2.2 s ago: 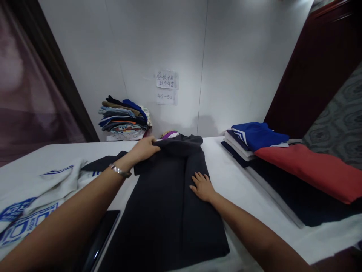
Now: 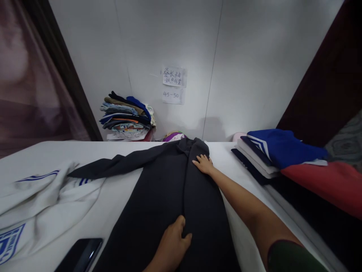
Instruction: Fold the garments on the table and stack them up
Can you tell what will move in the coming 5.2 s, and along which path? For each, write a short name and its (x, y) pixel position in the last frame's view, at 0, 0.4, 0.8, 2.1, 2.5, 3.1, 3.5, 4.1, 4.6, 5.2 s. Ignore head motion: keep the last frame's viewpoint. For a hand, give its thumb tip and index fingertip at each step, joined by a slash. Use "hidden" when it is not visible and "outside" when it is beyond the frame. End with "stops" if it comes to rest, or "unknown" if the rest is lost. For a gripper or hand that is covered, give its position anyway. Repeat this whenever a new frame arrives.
dark gray long-sleeved garment: (173, 202) (173, 211) (175, 216) (180, 208) (177, 209) (176, 211) (167, 221) (178, 227) (176, 231) (175, 251)
left hand: (190, 236)/(183, 233) (189, 237)/(186, 235) (189, 236)/(186, 235) (167, 158)/(165, 156) (104, 175)/(107, 170) (91, 162)/(98, 160) (115, 155)/(122, 151) (146, 206)/(142, 198) (142, 219)/(137, 211) (169, 177)/(169, 183)
right hand: (192, 161)/(195, 157) (195, 170)/(198, 164) (196, 200)/(200, 185) (195, 205)/(199, 189) unknown

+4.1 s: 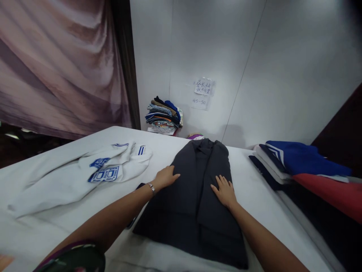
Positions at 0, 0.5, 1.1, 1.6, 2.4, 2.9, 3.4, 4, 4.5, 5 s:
dark gray long-sleeved garment: (197, 196) (195, 198) (198, 201) (198, 196) (209, 193) (208, 195) (205, 192) (207, 186) stops
left hand: (179, 175)/(175, 170) (175, 182)/(171, 177) (198, 157)/(197, 161) (172, 183)/(169, 177) (209, 194)/(206, 193) (191, 160)/(196, 166) (190, 150)/(197, 154) (203, 153)/(204, 155) (205, 160)/(206, 161) unknown
right hand: (212, 185)/(216, 177) (213, 183)/(214, 175) (189, 179)/(199, 160) (217, 132)/(213, 124) (250, 125)/(246, 118) (227, 192)/(211, 178) (215, 172)/(215, 168) (215, 183)/(216, 182) (201, 148)/(202, 142) (207, 156)/(209, 155)

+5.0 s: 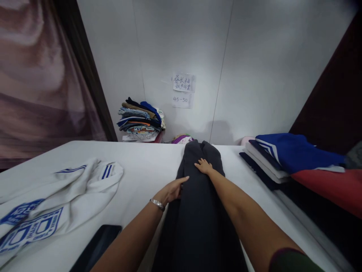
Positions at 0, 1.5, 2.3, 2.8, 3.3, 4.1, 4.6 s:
dark gray long-sleeved garment: (199, 204) (201, 224) (179, 219) (176, 222) (181, 224) stops
right hand: (195, 164)/(197, 160) (224, 242)/(218, 232) (218, 169)/(214, 171) (229, 170)/(230, 169) outside (259, 202)/(251, 202) (248, 185)/(242, 185)

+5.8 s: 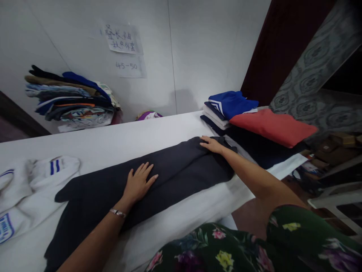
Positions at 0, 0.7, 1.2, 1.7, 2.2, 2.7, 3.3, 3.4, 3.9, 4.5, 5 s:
dark gray long-sleeved garment: (156, 181) (154, 183) (154, 181) (154, 177) (153, 178) (154, 178) (155, 178) (156, 178) (154, 178) (162, 181) (174, 179)
left hand: (154, 175)/(153, 165) (169, 196)/(171, 184) (169, 197)/(170, 185) (170, 172)/(172, 167) (168, 168)/(170, 167) (169, 175)/(172, 175) (172, 172)/(170, 162) (172, 172)/(169, 162) (171, 172)/(169, 163) (161, 172)/(156, 164) (133, 178)/(124, 175)
right hand: (201, 144)/(199, 139) (211, 148)/(211, 148) (209, 151)/(210, 150) (201, 155)/(200, 146) (207, 151)/(202, 144) (210, 157)/(205, 157) (198, 142)/(197, 141) (190, 136)/(190, 129) (197, 145)/(198, 140) (188, 149)/(187, 142) (192, 155)/(189, 153)

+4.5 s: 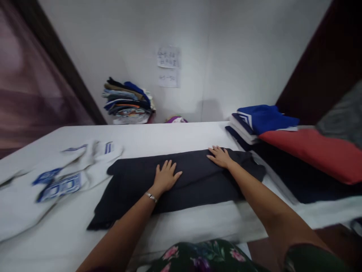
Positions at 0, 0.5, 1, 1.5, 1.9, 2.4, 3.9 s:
dark gray long-sleeved garment: (180, 181) (190, 182) (194, 181) (190, 184) (179, 181) (172, 179) (194, 182)
left hand: (181, 172)/(176, 164) (157, 171)/(150, 166) (133, 175)/(129, 173) (131, 174)/(130, 174) (129, 170)/(126, 173) (185, 182)/(183, 169) (119, 172)/(109, 177)
right hand: (208, 156)/(208, 150) (211, 163)/(208, 161) (212, 164)/(209, 161) (210, 161)/(209, 157) (213, 161)/(213, 156) (232, 160)/(232, 153) (183, 179)/(182, 170)

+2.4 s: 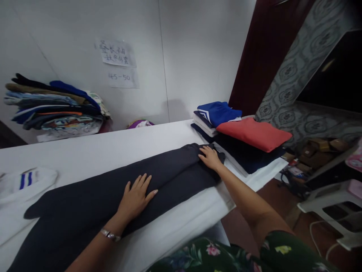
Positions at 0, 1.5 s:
dark gray long-sleeved garment: (139, 193) (166, 187)
left hand: (155, 190)/(152, 177) (52, 209)/(33, 223)
right hand: (199, 155)/(198, 149) (152, 188)/(150, 178)

